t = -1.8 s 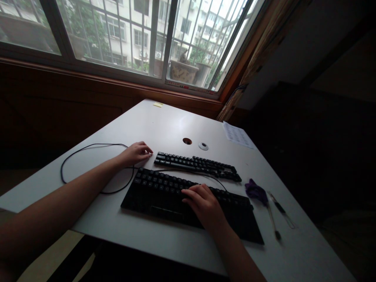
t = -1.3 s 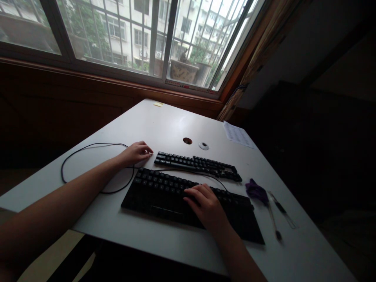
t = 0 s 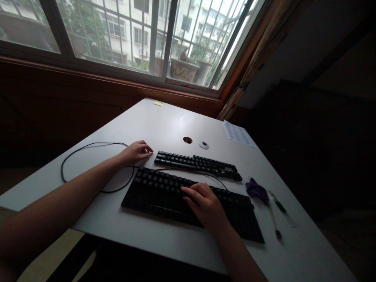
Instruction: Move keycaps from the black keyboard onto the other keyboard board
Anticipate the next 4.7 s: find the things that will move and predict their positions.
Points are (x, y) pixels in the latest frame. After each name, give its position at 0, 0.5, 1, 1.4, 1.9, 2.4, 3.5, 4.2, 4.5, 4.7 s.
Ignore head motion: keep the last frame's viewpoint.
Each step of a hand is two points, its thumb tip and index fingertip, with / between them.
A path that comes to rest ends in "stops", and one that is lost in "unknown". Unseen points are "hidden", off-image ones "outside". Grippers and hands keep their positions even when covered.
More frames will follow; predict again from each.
right hand: (187, 196)/(182, 189) (189, 195)/(185, 192) (186, 195)/(184, 193) (185, 196)/(182, 191) (188, 195)/(185, 193) (187, 196)/(182, 193) (188, 197)/(184, 196) stops

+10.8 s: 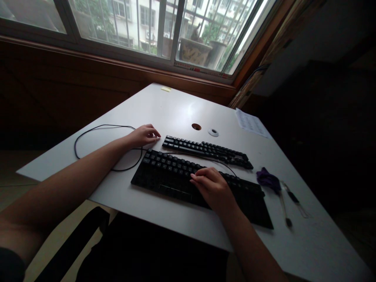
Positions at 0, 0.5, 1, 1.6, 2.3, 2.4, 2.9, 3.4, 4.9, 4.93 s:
left hand: (159, 140)/(160, 139) (159, 140)/(160, 139) (159, 139)/(160, 139) (160, 139)/(159, 139) (159, 137)/(160, 138) (159, 136)/(159, 137) (171, 131)/(171, 133) (193, 136)/(201, 140) (200, 137)/(200, 138) (200, 137)/(200, 139)
right hand: (194, 179)/(191, 181) (194, 181)/(191, 184) (199, 180)/(193, 178) (199, 180)/(191, 177) (236, 171)/(228, 165) (241, 168)/(234, 164) (250, 161)/(246, 159) (247, 164)/(242, 162) stops

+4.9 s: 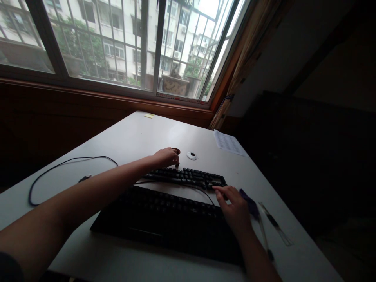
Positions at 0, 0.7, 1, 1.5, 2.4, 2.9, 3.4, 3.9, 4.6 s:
black keycap: (177, 166) (177, 166) hidden hidden (167, 204) (166, 209) stops
left hand: (177, 163)/(178, 164) (176, 165)/(177, 166) (178, 159)/(178, 161) (172, 182)/(175, 174) (165, 213)/(172, 198) (165, 215)/(166, 200) (164, 215)/(163, 203) (160, 208)/(164, 207) (160, 211)/(159, 215)
right hand: (217, 192)/(213, 189) (218, 192)/(213, 190) (217, 192)/(213, 191) (213, 196)/(208, 193) (172, 210)/(167, 211) (171, 213)/(167, 210) (173, 214)/(168, 211) (178, 211)/(174, 208) (174, 214)/(170, 214)

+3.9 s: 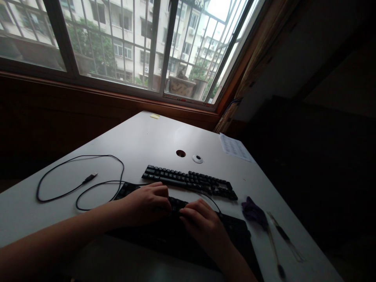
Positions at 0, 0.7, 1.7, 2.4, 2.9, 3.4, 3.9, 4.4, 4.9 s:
left hand: (166, 212)/(170, 212) (165, 215)/(165, 220) (166, 216)/(165, 219) (165, 215)/(165, 219) (166, 215)/(164, 219) (166, 216)/(163, 219) (165, 215)/(163, 219) (165, 218)/(169, 219) (168, 217)/(163, 219)
right hand: (185, 216)/(181, 214) (181, 219)/(176, 220) (179, 219)/(175, 222) (181, 217)/(178, 223) (182, 217)/(180, 223) (181, 217)/(178, 221) (180, 218)/(177, 225) (183, 220)/(175, 221) (184, 220)/(176, 219)

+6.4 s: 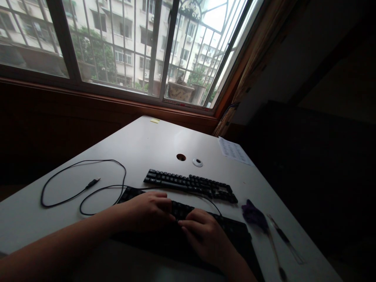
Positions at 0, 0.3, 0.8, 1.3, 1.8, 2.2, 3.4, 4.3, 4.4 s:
black keycap: (190, 176) (190, 176) (190, 176) (190, 176) (189, 176) (188, 173) (185, 202) (185, 221) (186, 221)
left hand: (169, 223)/(168, 225) (165, 196)/(169, 198) (150, 167)/(154, 168) (141, 158)/(144, 158) (141, 159)/(144, 160) (141, 161)/(145, 161) (142, 162)/(146, 163) stops
right hand: (186, 226)/(179, 228) (187, 227)/(179, 225) (185, 227)/(178, 226) (200, 182)/(195, 179) (194, 178)/(190, 176) (193, 172)/(190, 170) (189, 204)/(186, 200) (189, 223)/(185, 220) (191, 223)/(186, 219)

